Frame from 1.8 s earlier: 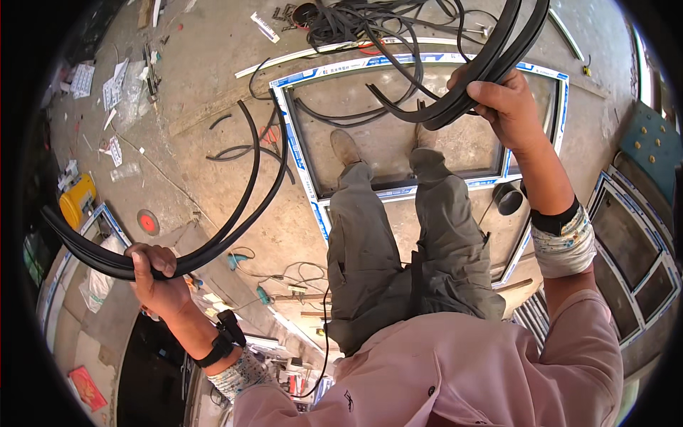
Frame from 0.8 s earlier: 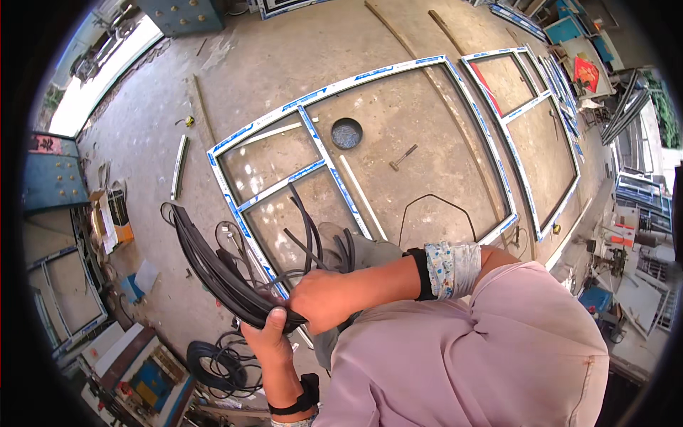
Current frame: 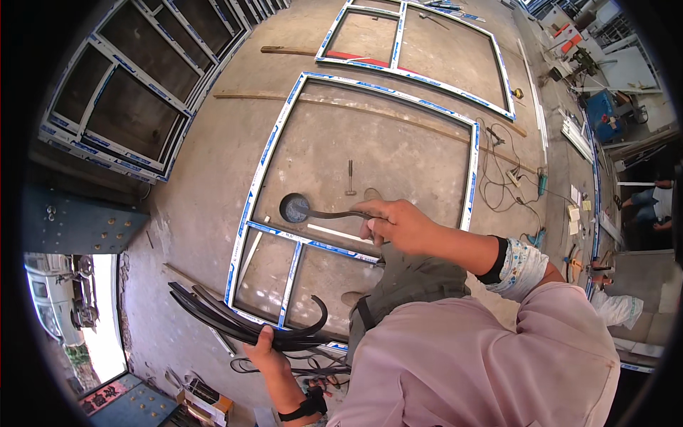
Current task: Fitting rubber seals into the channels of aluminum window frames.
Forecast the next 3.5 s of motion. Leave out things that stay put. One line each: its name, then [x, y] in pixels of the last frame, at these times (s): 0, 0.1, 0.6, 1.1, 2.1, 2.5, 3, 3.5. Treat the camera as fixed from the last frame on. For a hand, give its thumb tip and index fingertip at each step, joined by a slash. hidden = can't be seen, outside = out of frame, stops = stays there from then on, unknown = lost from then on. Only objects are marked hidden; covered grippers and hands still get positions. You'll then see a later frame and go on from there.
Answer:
bundle of black rubber seal strips: [248, 333] [250, 315] [230, 165] [254, 51] outside outside outside [369, 35]
black rubber seal strip: [352, 215] [361, 193] [383, 69] [411, 25] outside outside outside [359, 22]
left hand: [265, 328]/[253, 318] [259, 308]/[247, 299] [215, 152]/[213, 158] [248, 46]/[244, 48] outside outside outside [367, 31]/[370, 35]
right hand: [373, 223]/[354, 211] [379, 192]/[367, 187] [393, 68]/[391, 73] [414, 24]/[414, 26] outside outside outside [361, 29]/[359, 30]

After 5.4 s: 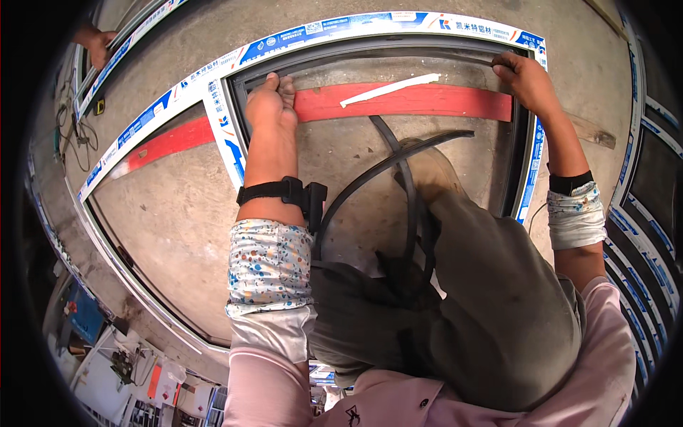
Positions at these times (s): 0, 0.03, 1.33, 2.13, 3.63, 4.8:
black rubber seal strip: [384, 52] [383, 52] [391, 45] [391, 79] [400, 49] [409, 50]
left hand: [273, 73]/[272, 72] [270, 73]/[270, 73] [248, 79]/[253, 77] [273, 71]/[277, 69] [295, 62]/[299, 61] [324, 56]/[326, 56]
right hand: [494, 70]/[494, 68] [495, 67]/[495, 65] [492, 52]/[497, 52] [474, 57]/[472, 54] [504, 51]/[498, 60] [497, 51]/[490, 51]

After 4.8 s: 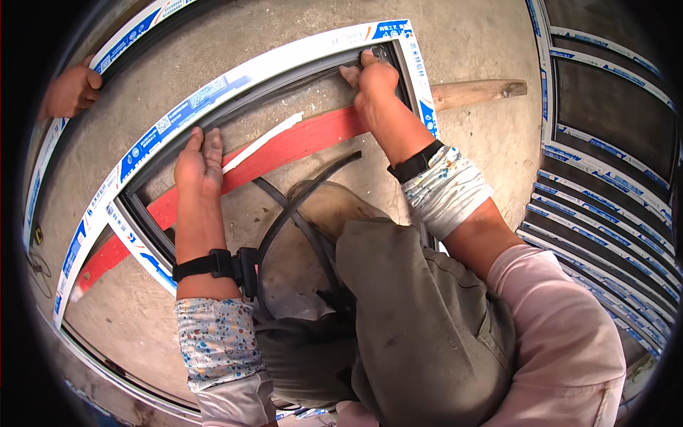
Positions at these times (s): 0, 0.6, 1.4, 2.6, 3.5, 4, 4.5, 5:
black rubber seal strip: [272, 91] [273, 85] [274, 85] [257, 94] [253, 97] [254, 96] [262, 95] [263, 95]
left hand: [196, 130]/[200, 128] [198, 130]/[200, 130] [204, 125]/[205, 131] [223, 113]/[225, 113] [250, 101]/[255, 100] [257, 94]/[261, 95] [264, 93]/[263, 99] [245, 104]/[243, 110]
right hand: [366, 51]/[359, 54] [365, 54]/[360, 61] [371, 50]/[358, 55] [306, 69]/[303, 71] [269, 87]/[271, 89] [275, 84]/[273, 89] [293, 80]/[290, 84] [306, 69]/[301, 73]

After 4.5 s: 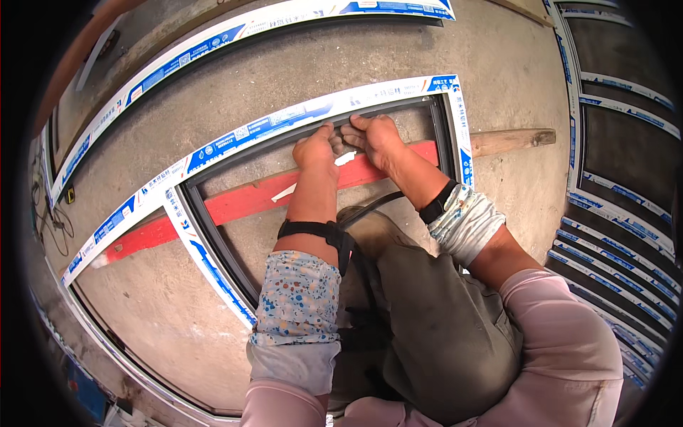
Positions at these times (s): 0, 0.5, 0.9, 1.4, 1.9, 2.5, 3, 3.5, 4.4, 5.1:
black rubber seal strip: [326, 124] [327, 124] [325, 127] [322, 125] [320, 125] [321, 127] [318, 121] [310, 125] [303, 127] [359, 115]
left hand: [328, 123]/[326, 127] [309, 129]/[306, 134] [279, 140]/[274, 146] [261, 143]/[265, 146] [264, 142]/[269, 143] [263, 145]/[268, 147] [241, 153]/[245, 152] [222, 161]/[224, 160] [195, 175]/[202, 168] [218, 180]/[232, 178]
right hand: [354, 115]/[351, 118] [367, 107]/[361, 109] [381, 107]/[380, 107] [414, 97]/[410, 98] [420, 97]/[416, 96] [419, 100]/[414, 98] [428, 94]/[416, 94] [434, 93]/[425, 93] [431, 96]/[422, 94] [405, 110]/[398, 111]

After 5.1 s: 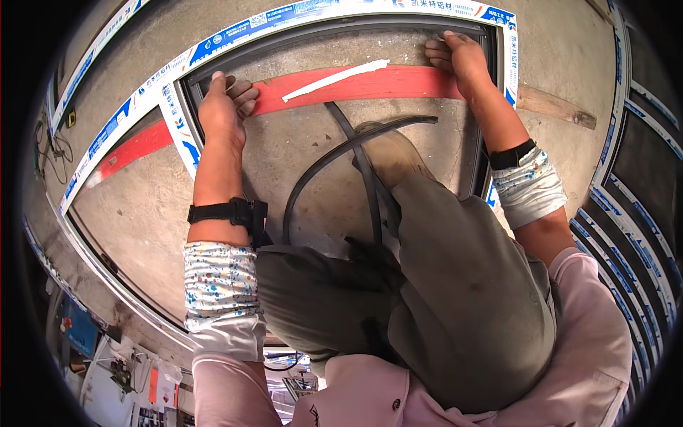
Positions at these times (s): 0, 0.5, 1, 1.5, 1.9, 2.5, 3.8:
bundle of black rubber seal strips: [375, 203] [375, 203] [394, 213] [261, 190] [265, 182] [304, 280] [304, 280]
black rubber seal strip: [320, 165] [316, 142] [232, 248] [241, 251] [241, 251] [271, 288] [295, 347]
left hand: [223, 80]/[240, 80] [327, 157]/[318, 156] [191, 228]/[204, 210] [202, 253]/[208, 233] [212, 256]/[215, 236] [228, 263]/[229, 250] [301, 347]/[299, 341]
right hand: [448, 35]/[440, 37] [372, 142]/[336, 130] [383, 184]/[368, 184] [276, 180]/[278, 157] [281, 178]/[255, 162] [269, 156]/[250, 167] [270, 373]/[265, 373]

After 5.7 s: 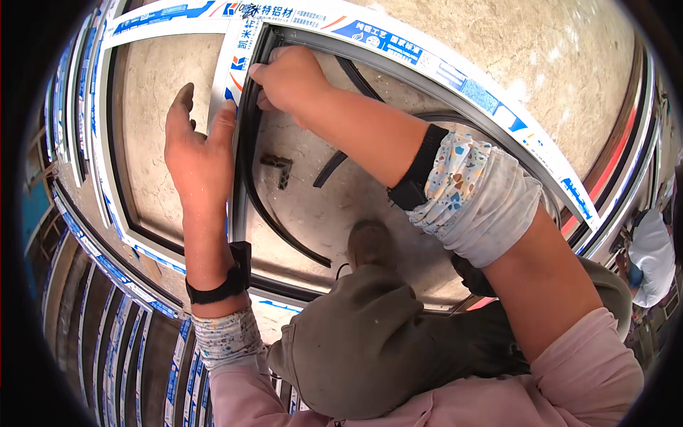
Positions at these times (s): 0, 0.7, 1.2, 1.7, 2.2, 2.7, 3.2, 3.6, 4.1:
black rubber seal strip: [245, 171] [253, 168] [250, 169] [248, 169] [263, 228] [250, 183] [249, 182] [251, 184] [300, 225]
black rubber seal strip: [339, 158] [339, 158] [339, 158] [339, 158] [339, 158] [339, 158] [417, 144] [428, 119] [490, 119]
left hand: [228, 106]/[193, 91] [270, 46]/[225, 54] [263, 39]/[212, 51] [261, 52]/[219, 53] [264, 66]/[231, 54] [258, 66]/[228, 57] [249, 79]/[220, 65] [246, 87]/[218, 73] [348, 72]/[303, 17]
right hand: [254, 69]/[256, 79] [273, 74]/[270, 80] [267, 72]/[267, 78] [263, 101]/[260, 102] [513, 223]/[501, 196] [450, 152]/[432, 138] [435, 144]/[434, 136] [442, 127]/[447, 119] [472, 28]/[459, 32]

